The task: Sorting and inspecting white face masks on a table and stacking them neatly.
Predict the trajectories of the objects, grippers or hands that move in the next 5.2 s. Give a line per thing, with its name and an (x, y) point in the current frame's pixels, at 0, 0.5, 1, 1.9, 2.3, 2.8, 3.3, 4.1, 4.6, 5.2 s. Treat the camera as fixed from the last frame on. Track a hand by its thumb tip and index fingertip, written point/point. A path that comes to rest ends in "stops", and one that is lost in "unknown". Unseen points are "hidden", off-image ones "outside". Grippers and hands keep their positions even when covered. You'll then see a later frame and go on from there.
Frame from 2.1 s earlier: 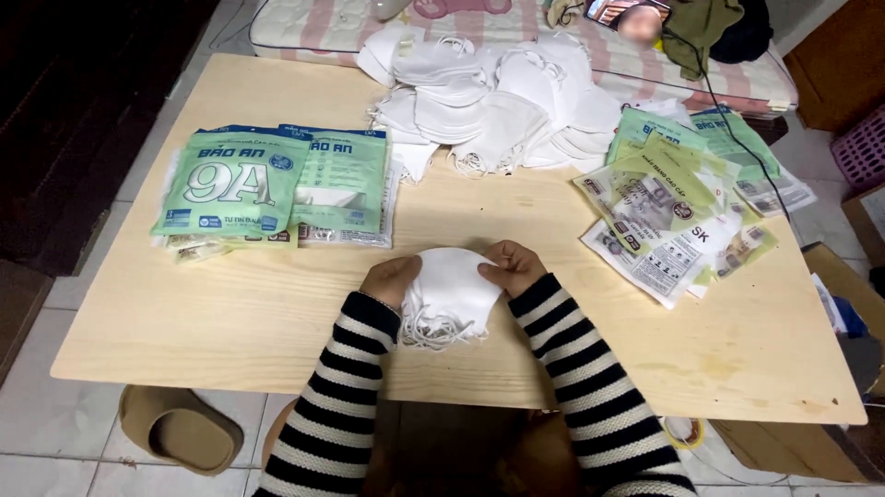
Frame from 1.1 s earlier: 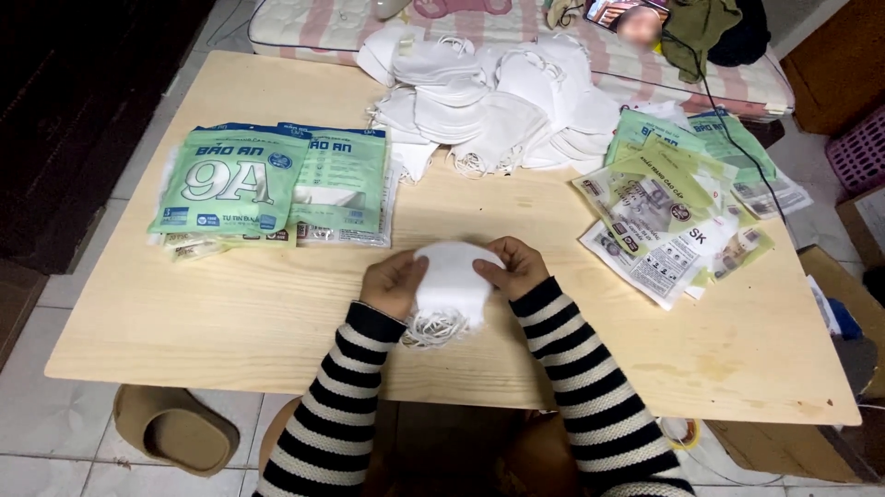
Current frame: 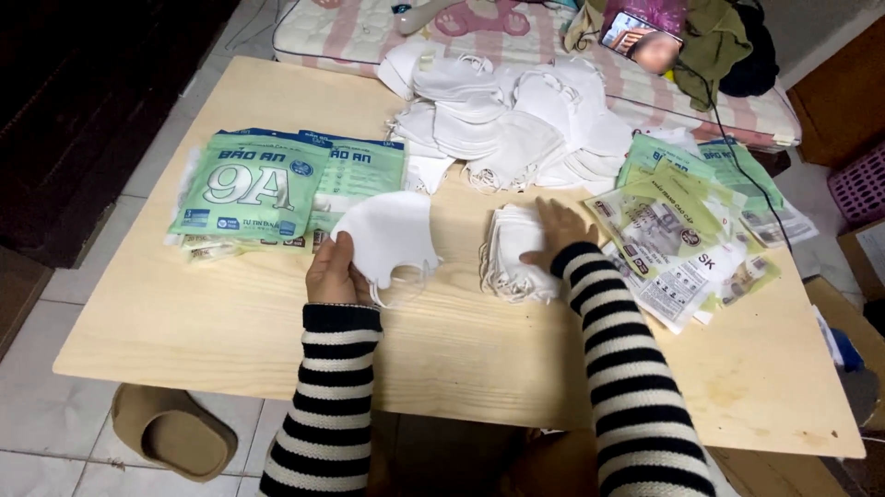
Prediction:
stack of white face masks: (519, 253) (520, 265) (537, 249) (559, 243) stops
small stack of white face masks: (387, 235) (406, 247) (427, 266) (450, 290) (450, 296) (447, 296) (450, 302) (465, 307) (461, 305) (451, 306)
white face mask: hidden hidden hidden hidden hidden (522, 269) (490, 309) hidden hidden hidden
white face mask: hidden hidden hidden hidden hidden hidden hidden hidden (523, 270) (488, 309)
left hand: (341, 238)/(345, 234) (366, 240)/(372, 237) (389, 249)/(395, 246) (441, 265)/(449, 261) (444, 268)/(452, 266) (441, 267)/(445, 262) (451, 268)/(459, 265) stops
right hand: (521, 258)/(537, 201) (493, 298)/(513, 238) (497, 295)/(503, 256) (526, 269)/(533, 248) (526, 273)/(535, 247) (529, 265)/(532, 250) (490, 284)/(495, 277) (528, 272)/(538, 251) (525, 273)/(538, 259) (490, 282)/(493, 277)

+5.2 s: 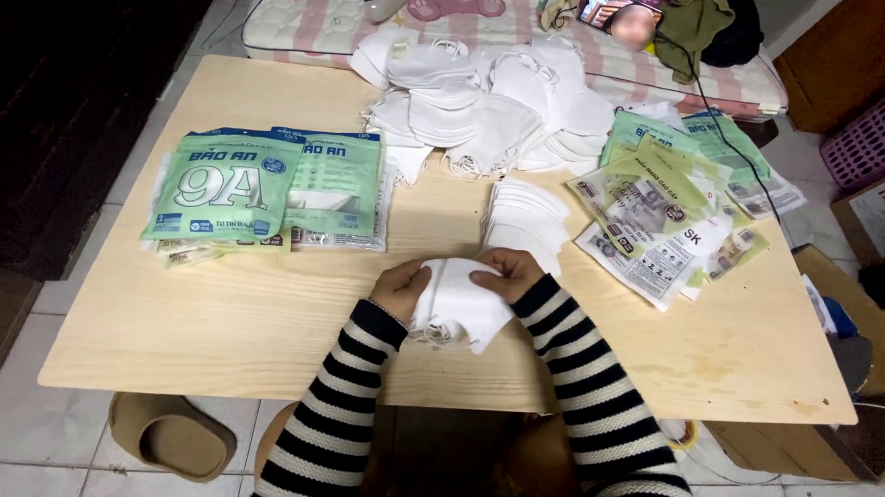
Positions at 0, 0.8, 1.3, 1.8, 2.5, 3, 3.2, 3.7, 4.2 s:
small stack of white face masks: (433, 300) (445, 308) (448, 303) (449, 304) (445, 305) (443, 299) (434, 303) (442, 309) (453, 303)
white face mask: hidden hidden hidden hidden (504, 259) (512, 261) (475, 303) (460, 306) hidden
right hand: (471, 274)/(474, 269) (456, 277)/(460, 273) (513, 264)/(525, 237) (513, 265)/(524, 247) (515, 254)/(519, 244) (533, 231)/(537, 226) (473, 273)/(480, 262) (456, 276)/(462, 269) (497, 252)/(504, 241)

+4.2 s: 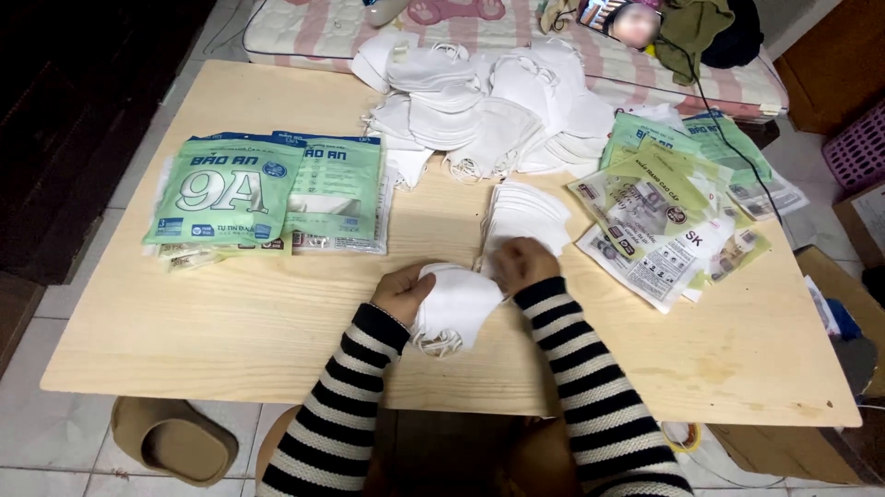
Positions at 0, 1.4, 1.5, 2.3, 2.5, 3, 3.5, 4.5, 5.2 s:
small stack of white face masks: (454, 305) (437, 306) (438, 308) (449, 304) (453, 304) (448, 299) (435, 293) (449, 298) (440, 300)
white face mask: hidden (482, 297) (473, 303) (455, 296) hidden hidden hidden hidden hidden
white face mask: hidden hidden hidden hidden hidden hidden hidden (516, 243) (477, 289)
left hand: (438, 273)/(442, 269) (435, 268)/(439, 261) (436, 266)/(441, 261) (439, 284)/(425, 237) (440, 287)/(454, 275) (432, 286)/(444, 268) (430, 263)/(433, 264) (437, 267)/(436, 268) (431, 271)/(433, 271)
right hand: (498, 254)/(505, 244) (485, 268)/(494, 260) (473, 275)/(480, 266) (455, 288)/(462, 266) (471, 269)/(470, 258) (520, 264)/(535, 241) (520, 251)/(531, 246) (522, 261)/(544, 234) (491, 267)/(496, 261)

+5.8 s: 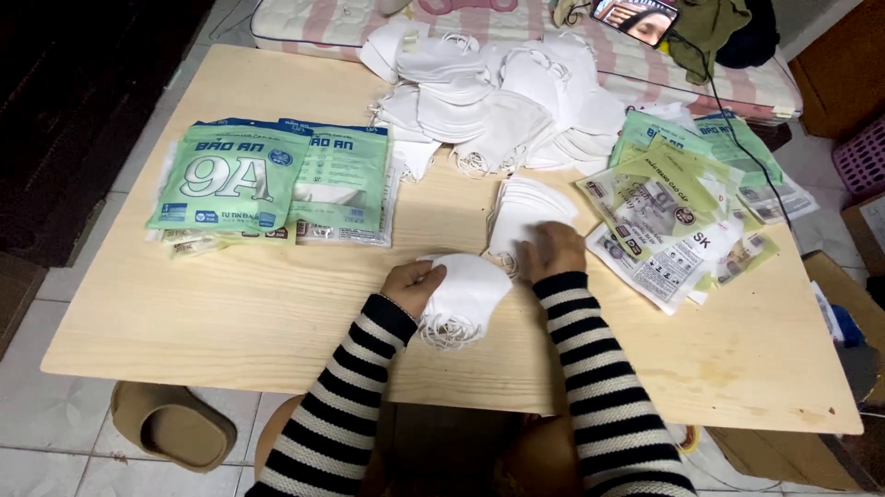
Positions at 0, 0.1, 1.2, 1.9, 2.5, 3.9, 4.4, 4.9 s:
white face mask: hidden hidden (524, 238) (486, 281) (469, 284) hidden hidden hidden
white face mask: hidden hidden hidden hidden hidden (521, 229) (521, 234) (474, 281)
left hand: (449, 267)/(451, 269) (448, 267)/(451, 271) (437, 262)/(435, 261) (436, 260)/(440, 262) stops
right hand: (526, 241)/(535, 224) (530, 249)/(551, 221) (548, 228)/(553, 224) (498, 259)/(500, 252) (480, 263)/(485, 260) (542, 232)/(547, 228) (560, 225)/(564, 220) (500, 260)/(501, 254)

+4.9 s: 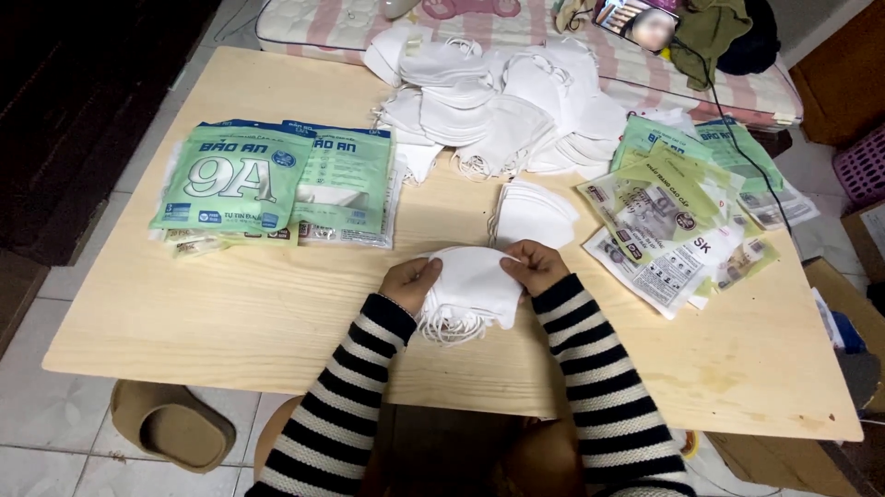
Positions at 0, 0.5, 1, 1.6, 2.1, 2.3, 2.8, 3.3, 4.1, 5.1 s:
small stack of white face masks: (451, 297) (470, 306) (465, 305) (456, 297) (449, 298) (450, 298) (459, 293) (454, 294) (451, 297) (464, 299)
white face mask: hidden hidden hidden (525, 232) (470, 277) (469, 276) hidden hidden hidden hidden
white face mask: hidden hidden hidden hidden hidden hidden hidden (525, 223) (468, 280) hidden
left hand: (445, 261)/(446, 265) (460, 274)/(460, 278) (448, 275)/(446, 261) (440, 257)/(444, 252) (437, 252)/(441, 246) (437, 248)/(443, 246) (444, 258)/(447, 253) (434, 258)/(439, 254) (442, 257)/(446, 251) (447, 266)/(450, 254)
right hand: (502, 263)/(503, 257) (534, 242)/(559, 216) (535, 249)/(561, 226) (554, 224)/(557, 222) (492, 259)/(497, 261) (489, 257)/(493, 261) (529, 235)/(566, 203) (540, 226)/(546, 223) (482, 266)/(486, 260) (529, 236)/(559, 207)

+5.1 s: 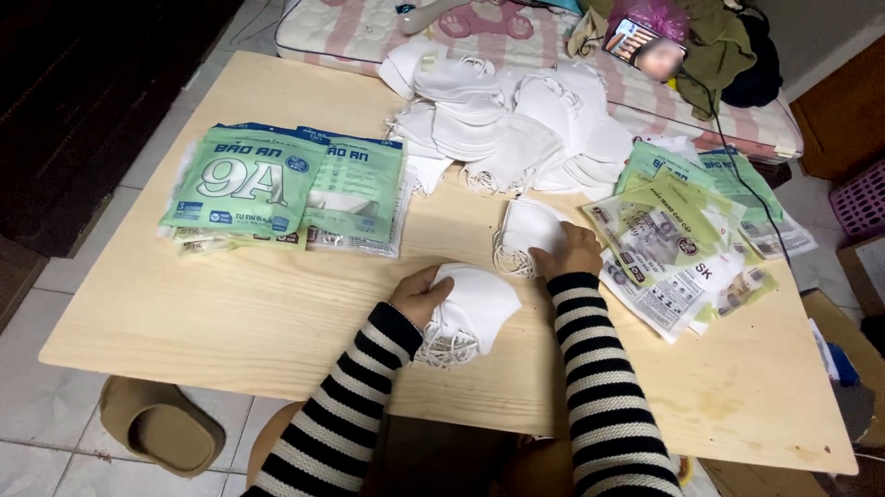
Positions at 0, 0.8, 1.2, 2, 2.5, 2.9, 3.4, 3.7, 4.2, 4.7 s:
small stack of white face masks: (469, 311) (459, 306) (460, 306) (425, 177) (377, 182) (377, 198) (468, 296) (484, 294) (472, 285) (461, 305)
white face mask: (532, 232) (528, 233) (477, 285) hidden hidden hidden hidden hidden hidden hidden
white face mask: hidden hidden hidden hidden hidden hidden hidden (549, 244) (519, 281) (482, 292)
left hand: (454, 278)/(457, 266) (444, 268)/(444, 260) (440, 260)/(446, 256) (388, 173)/(375, 144) (354, 194)/(350, 175) (345, 188)/(341, 172) (458, 292)/(467, 270) (484, 273)/(483, 268) (466, 242)/(476, 253) (449, 270)/(457, 282)
right hand: (534, 252)/(565, 225) (564, 226)/(566, 224) (501, 265)/(506, 263) (561, 483)/(552, 474) (454, 245)/(465, 227) (428, 265)/(447, 241) (546, 259)/(568, 232) (571, 244)/(579, 239) (539, 263)/(548, 239) (500, 272)/(509, 264)

